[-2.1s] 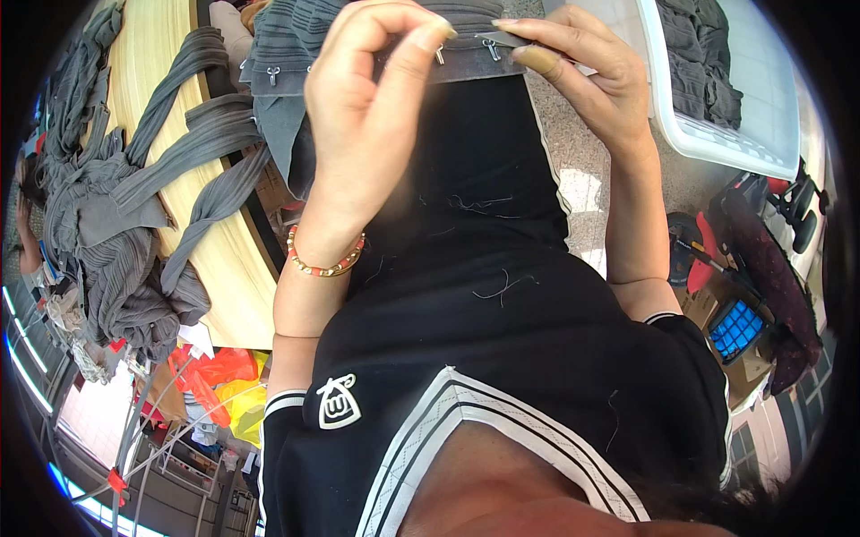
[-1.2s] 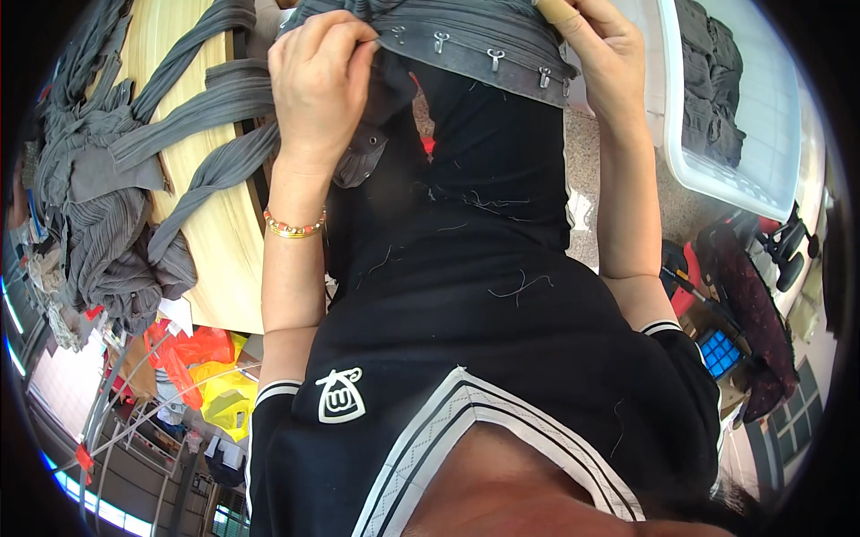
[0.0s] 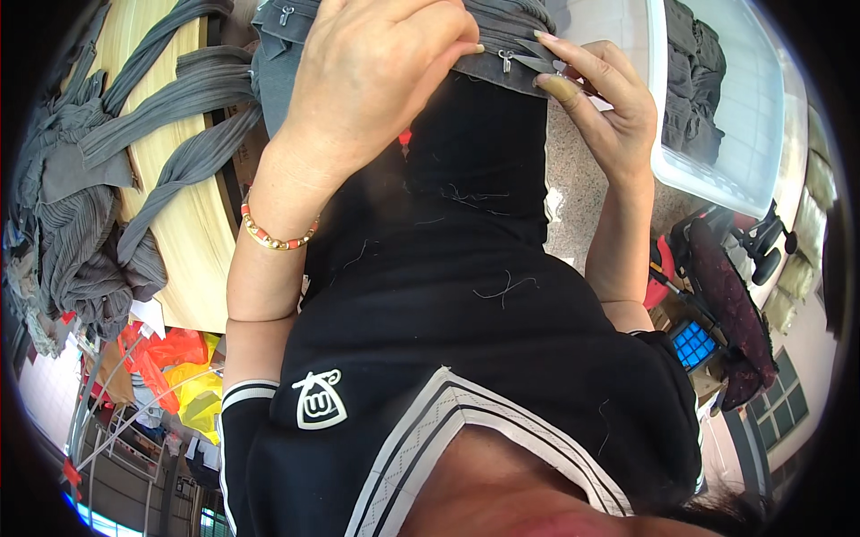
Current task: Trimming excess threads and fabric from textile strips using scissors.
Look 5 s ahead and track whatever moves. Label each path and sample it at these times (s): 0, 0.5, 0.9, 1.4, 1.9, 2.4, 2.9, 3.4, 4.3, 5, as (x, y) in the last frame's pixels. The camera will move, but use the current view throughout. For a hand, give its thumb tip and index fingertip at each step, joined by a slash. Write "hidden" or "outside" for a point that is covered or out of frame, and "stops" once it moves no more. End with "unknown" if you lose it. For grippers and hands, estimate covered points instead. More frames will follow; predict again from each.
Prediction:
small metal thread snips: (551, 64) (542, 66) (551, 67) (546, 63) (560, 63) (557, 68) (542, 60) (559, 30) outside (544, 15)
gray pleated fabric strip with metal hooks: (470, 47) (475, 48) (477, 46) (471, 50) (473, 50) (472, 50) (480, 53) (457, 40) (435, 11) (424, 22)
left hand: (488, 37)/(474, 29) (505, 45)/(481, 34) (491, 42)/(477, 22) (466, 41)/(471, 29) (465, 54)/(474, 21) (465, 49)/(472, 31) (487, 43)/(493, 29) (399, 58)/(402, 45) (415, 30)/(415, 3) (416, 16)/(394, 5)
right hand: (535, 86)/(536, 39) (532, 85)/(526, 37) (537, 85)/(530, 41) (541, 87)/(535, 40) (549, 81)/(540, 37) (543, 87)/(538, 43) (538, 80)/(529, 41) outside outside (524, 35)/outside

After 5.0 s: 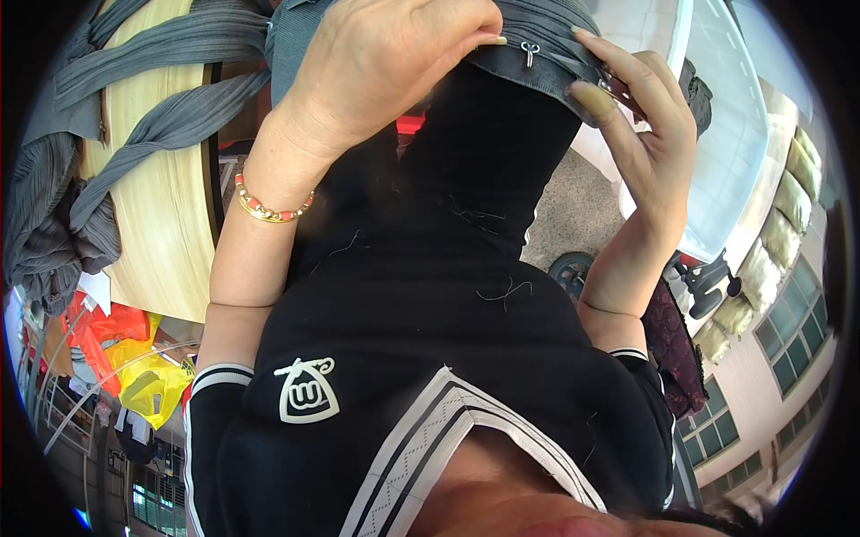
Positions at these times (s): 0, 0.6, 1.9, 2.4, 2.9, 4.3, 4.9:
small metal thread snips: (607, 81) (565, 60) (532, 29) (516, 23) (642, 93) (603, 100) (599, 96)
gray pleated fabric strip with metal hooks: (497, 43) (503, 44) (476, 27) (482, 31) (527, 47) (537, 63) (535, 59)
left hand: (495, 35)/(487, 19) (507, 35)/(495, 26) (478, 2)/outside outside (524, 66)/(551, 39) (530, 59)/(550, 51) (519, 62)/(546, 45)
right hand: (579, 88)/(583, 34) (565, 81)/(553, 31) (531, 46)/(522, 5) (535, 40)/(537, 15) (618, 98)/(630, 61) (576, 116)/(591, 70) (586, 111)/(589, 68)

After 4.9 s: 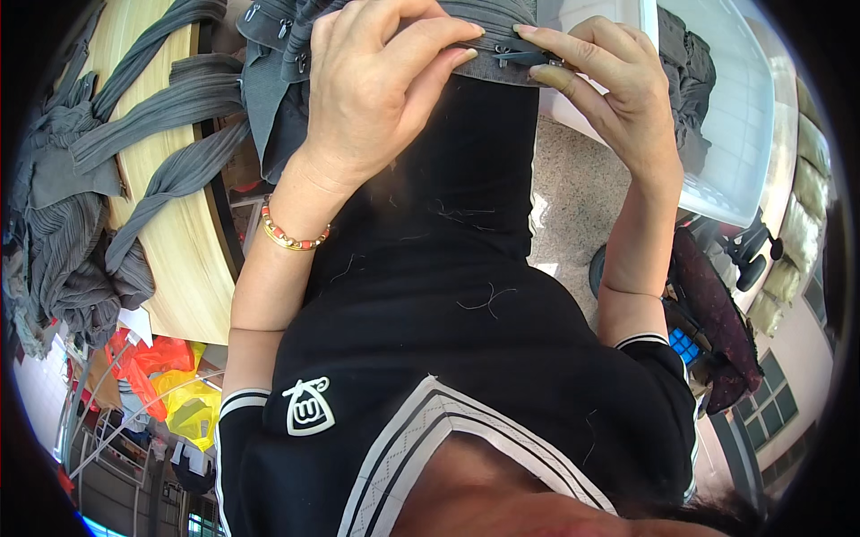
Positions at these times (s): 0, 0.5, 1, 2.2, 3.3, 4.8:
small metal thread snips: (543, 58) (544, 49) (544, 47) (579, 40) (571, 55) (504, 30)
gray pleated fabric strip with metal hooks: (464, 43) (462, 44) (467, 42) (454, 38) (460, 43) (435, 40)
left hand: (451, 51)/(467, 26) (477, 43)/(469, 26) (476, 45)/(467, 28) (431, 35)/(427, 10) (450, 22)/(441, 18) (425, 8)/(439, 14)
right hand: (538, 78)/(518, 32) (544, 74)/(524, 26) (548, 70)/(528, 28) (573, 63)/(554, 16) (544, 79)/(542, 27) (509, 52)/(485, 9)

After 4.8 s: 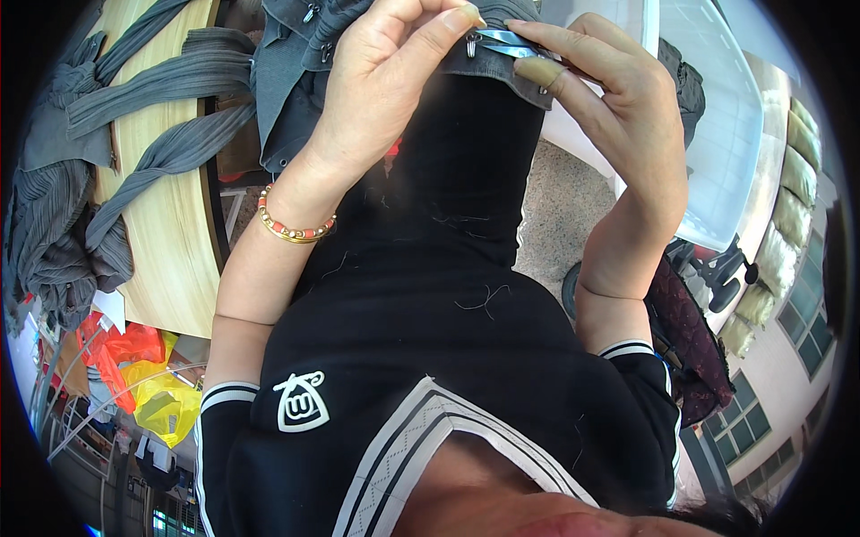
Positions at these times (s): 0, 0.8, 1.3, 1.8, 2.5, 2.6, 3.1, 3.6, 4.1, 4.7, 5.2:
small metal thread snips: (527, 48) (542, 33) (591, 79) (564, 92) (592, 89) (587, 93) (586, 106) (573, 109) (563, 100) (563, 98) (556, 92)
gray pleated fabric strip with metal hooks: (464, 48) (477, 51) (477, 47) (475, 49) (492, 52) (480, 52) (498, 67) (495, 70) (494, 69) (492, 70) (484, 74)
left hand: (458, 17)/(469, 24) (473, 67)/(471, 34) (440, 79)/(445, 52) (475, 79)/(473, 65) (470, 88)/(467, 74) (450, 84)/(445, 68) (530, 75)/(544, 55) (535, 71)/(538, 64) (553, 75)/(541, 65) (550, 70)/(541, 62) (527, 56)/(518, 54)
right hand: (528, 69)/(512, 26) (546, 52)/(546, 21) (576, 90)/(579, 58) (543, 108)/(554, 61) (571, 93)/(583, 62) (568, 99)/(579, 67) (556, 113)/(571, 76) (548, 123)/(564, 81) (547, 119)/(555, 76) (550, 117)/(556, 74) (548, 108)/(550, 74)

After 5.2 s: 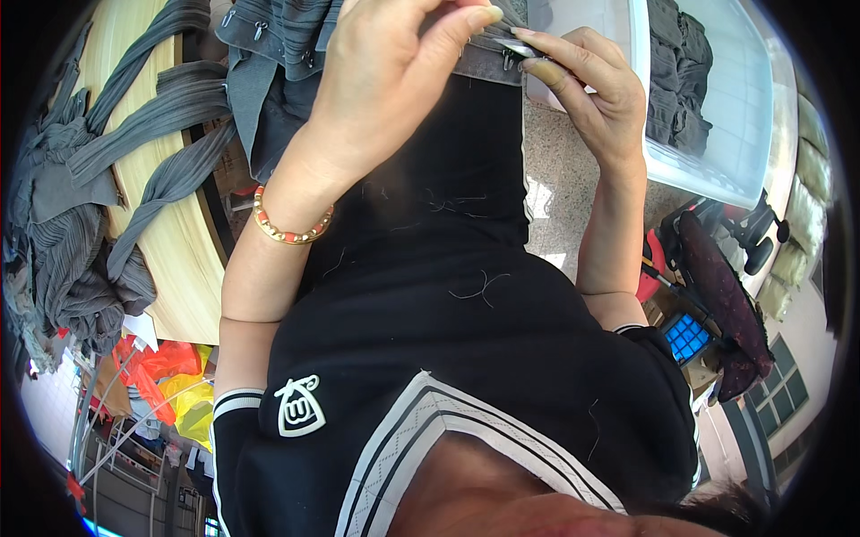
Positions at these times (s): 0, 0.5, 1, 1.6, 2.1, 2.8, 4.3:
small metal thread snips: (531, 50) (589, 44) (598, 48) outside (701, 22) (684, 33) (538, 35)
gray pleated fabric strip with metal hooks: (443, 47) (448, 30) (465, 1) (473, 8) outside (498, 17) (473, 23)
left hand: (475, 16)/(465, 17) (486, 54)/(502, 35) outside outside (429, 21)/(450, 9) (366, 14)/(384, 20) outside
right hand: (527, 69)/(518, 32) (570, 55)/(580, 21) (546, 55)/(578, 4) outside (667, 1)/(656, 3) (625, 25)/(621, 15) (511, 57)/(525, 14)

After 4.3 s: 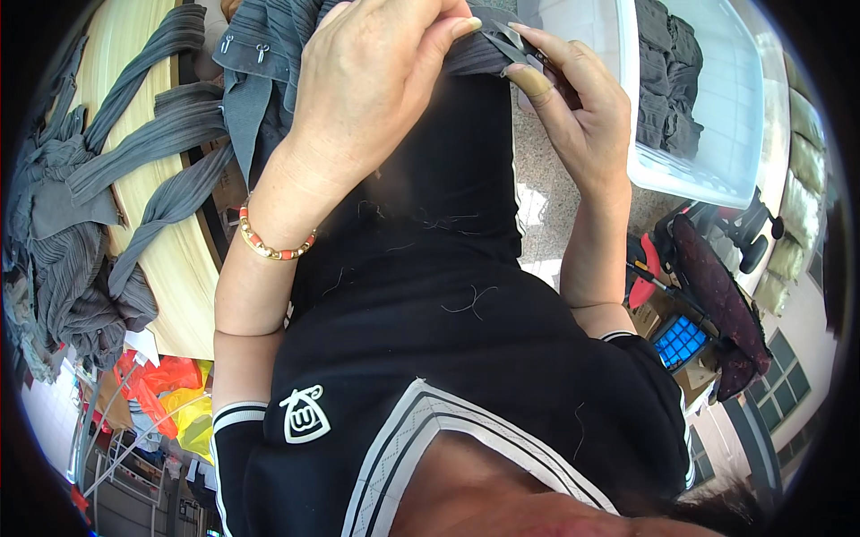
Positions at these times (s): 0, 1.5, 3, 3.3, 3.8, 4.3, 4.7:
small metal thread snips: (527, 56) (535, 67) (549, 42) (532, 36) (557, 55) (523, 81) (529, 83)
gray pleated fabric strip with metal hooks: (464, 47) (467, 42) (434, 53) (444, 49) (441, 54) stops
left hand: (459, 22)/(448, 12) (432, 52)/(435, 25) (381, 84)/(380, 61) (429, 79)/(426, 56) (414, 82)/(407, 72) (425, 78)/(406, 63) (426, 90)/(404, 79)
right hand: (501, 79)/(514, 35) (506, 85)/(507, 45) (527, 51)/(536, 10) (508, 55)/(513, 14) (517, 69)/(536, 23) (490, 83)/(502, 66) (490, 82)/(508, 64)

